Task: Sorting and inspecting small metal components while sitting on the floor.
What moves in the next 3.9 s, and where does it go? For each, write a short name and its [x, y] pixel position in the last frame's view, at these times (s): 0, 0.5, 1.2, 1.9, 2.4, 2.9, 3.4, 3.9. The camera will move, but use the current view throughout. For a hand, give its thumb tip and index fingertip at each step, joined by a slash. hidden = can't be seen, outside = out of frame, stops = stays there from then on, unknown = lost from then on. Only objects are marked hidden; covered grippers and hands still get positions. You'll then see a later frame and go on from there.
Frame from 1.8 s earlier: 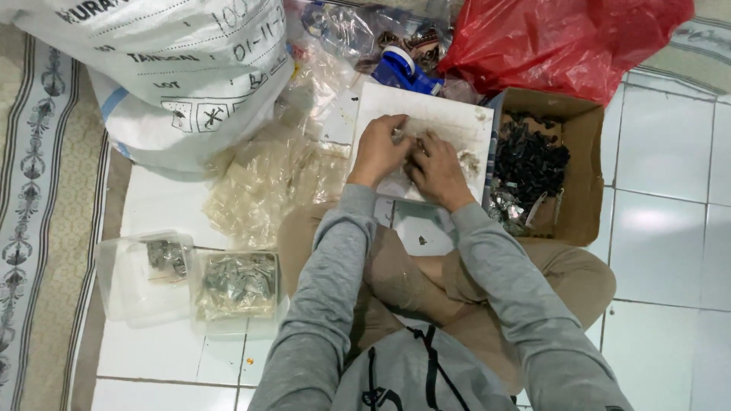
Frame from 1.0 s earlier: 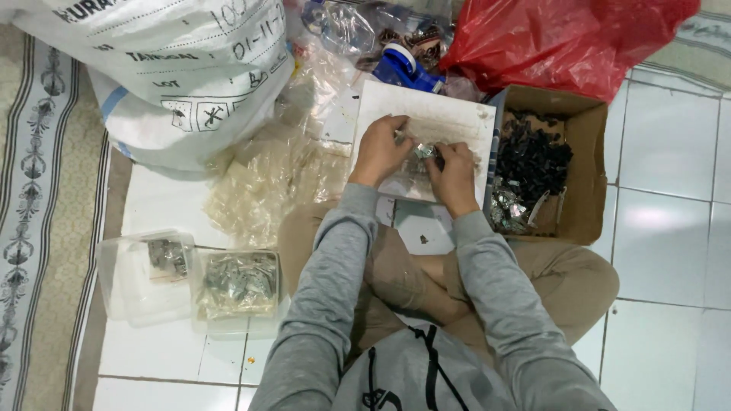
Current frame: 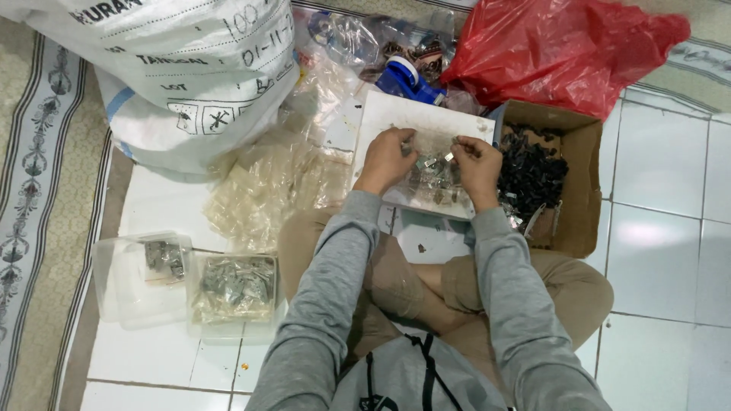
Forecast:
right hand: [453, 147]/[457, 137] [432, 127]/[434, 116] [439, 189]/[465, 168] [416, 167]/[439, 142] [430, 158]/[433, 149] [450, 149]/[450, 138] [445, 127]/[453, 114] [428, 138]/[429, 130]

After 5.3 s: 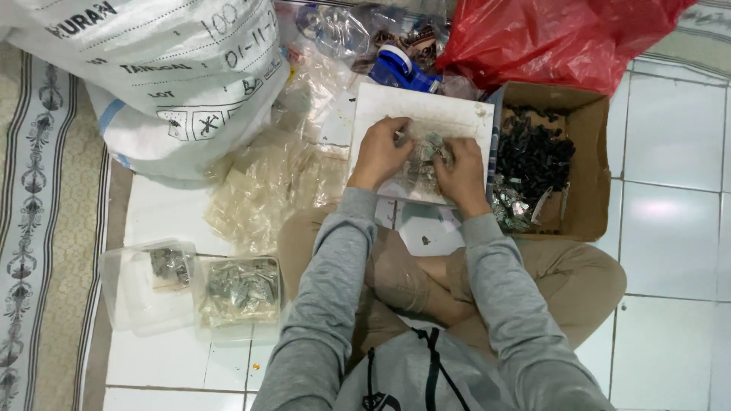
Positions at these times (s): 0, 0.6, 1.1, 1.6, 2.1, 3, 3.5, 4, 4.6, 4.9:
right hand: [433, 156]/[442, 142] [435, 166]/[424, 152] [437, 171]/[421, 151] [437, 165]/[435, 151] [439, 160]/[437, 153] [426, 126]/[431, 123] [419, 131]/[423, 126] [439, 178]/[463, 163] [435, 164]/[437, 161] [433, 147]/[440, 122]

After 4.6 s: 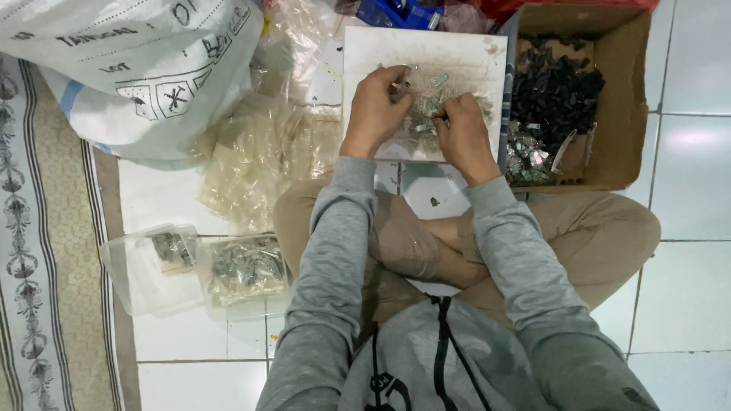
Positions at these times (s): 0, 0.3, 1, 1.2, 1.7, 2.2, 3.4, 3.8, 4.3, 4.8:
stack of small metal pieces: [399, 89] [399, 88] [399, 89] [400, 88] [400, 91] [407, 93] [409, 90] [410, 91] [401, 108] [395, 84]
left hand: [409, 96]/[412, 73] [410, 91]/[410, 67] [409, 93]/[410, 68] [411, 93]/[410, 65] [412, 97]/[408, 73] [417, 100]/[414, 76] [419, 98]/[415, 71] [431, 100]/[418, 68] [389, 109]/[390, 94] [394, 98]/[396, 82]
right hand: [439, 120]/[441, 117] [435, 102]/[441, 71] [436, 124]/[442, 98] [441, 118]/[443, 97] [441, 119]/[443, 109] [455, 100]/[451, 85] [437, 74]/[438, 65] [449, 83]/[446, 80] [434, 124]/[432, 115] [406, 76]/[406, 63]

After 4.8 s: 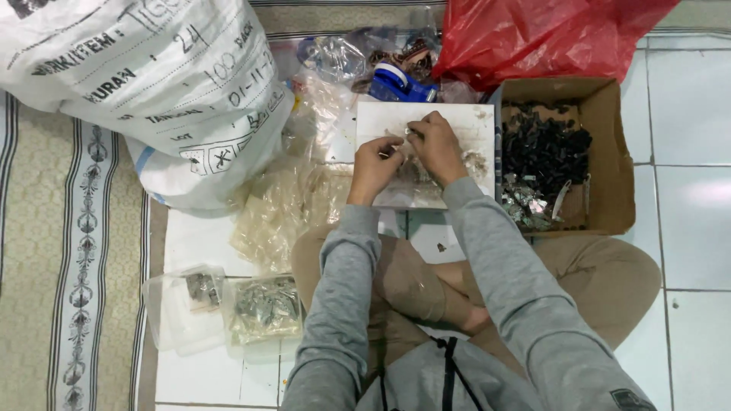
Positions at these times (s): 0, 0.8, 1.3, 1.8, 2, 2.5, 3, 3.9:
stack of small metal pieces: [400, 143] [408, 146] [412, 147] [422, 155] [431, 156] [430, 163] [433, 164] [438, 167]
left hand: [399, 153]/[401, 141] [403, 142]/[406, 139] [405, 141]/[412, 135] [409, 155]/[406, 145] [413, 156]/[415, 150] [418, 162]/[414, 156] [422, 159]/[420, 160] [420, 167]/[416, 166]
right hand: [410, 136]/[410, 126] [414, 142]/[417, 139] [423, 143]/[425, 130] [433, 156]/[450, 136] [453, 146]/[456, 137] [448, 155]/[453, 146] [450, 158]/[451, 151] [466, 151]/[478, 134]

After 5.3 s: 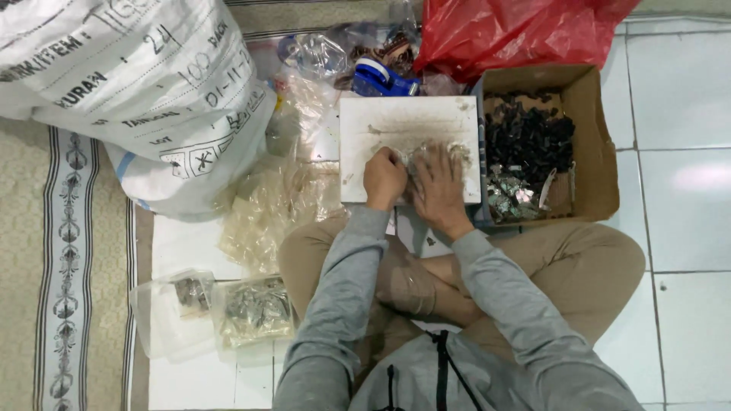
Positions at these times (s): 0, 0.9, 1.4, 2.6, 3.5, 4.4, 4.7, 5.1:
stack of small metal pieces: [411, 166] [403, 162] [228, 271] [173, 292] stops
left hand: [398, 164]/[397, 165] [386, 173]/[375, 182] [207, 295]/[203, 297] [330, 227]/[315, 215] [296, 165]/[293, 167] [306, 161]/[307, 164] [375, 142]/[373, 122] [493, 187]/[495, 190]
right hand: [412, 187]/[413, 154] [410, 147]/[405, 136] [217, 262]/[211, 242] [414, 221]/[420, 186] [428, 221]/[438, 185] [434, 180]/[431, 169] [525, 171]/[529, 158] [524, 191]/[524, 185]

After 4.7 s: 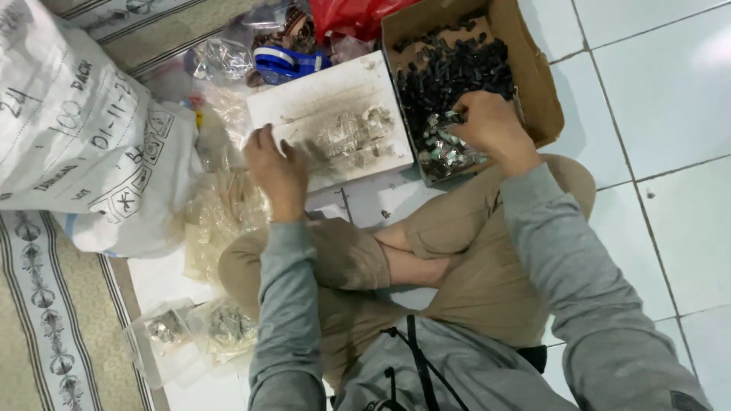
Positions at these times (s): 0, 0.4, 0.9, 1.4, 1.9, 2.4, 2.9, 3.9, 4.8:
handful of shiny metal clips: [450, 128] [455, 136] [442, 132] hidden hidden hidden [449, 141] [453, 146] [399, 125]
left hand: [281, 147]/[270, 128] [440, 149]/[443, 152] [437, 147]/[438, 155] [442, 152]/[441, 161] [439, 157]/[437, 161] [429, 161]/[426, 164] [437, 148]/[436, 151] [442, 147]/[449, 141] [395, 129]/[394, 115]
right hand: [451, 128]/[455, 111] [471, 145]/[473, 137] [453, 148]/[452, 147] [454, 152]/[455, 150] [449, 146]/[449, 152] [443, 155]/[441, 159] [460, 151]/[458, 149] [458, 156]/[456, 147] [408, 126]/[405, 117]

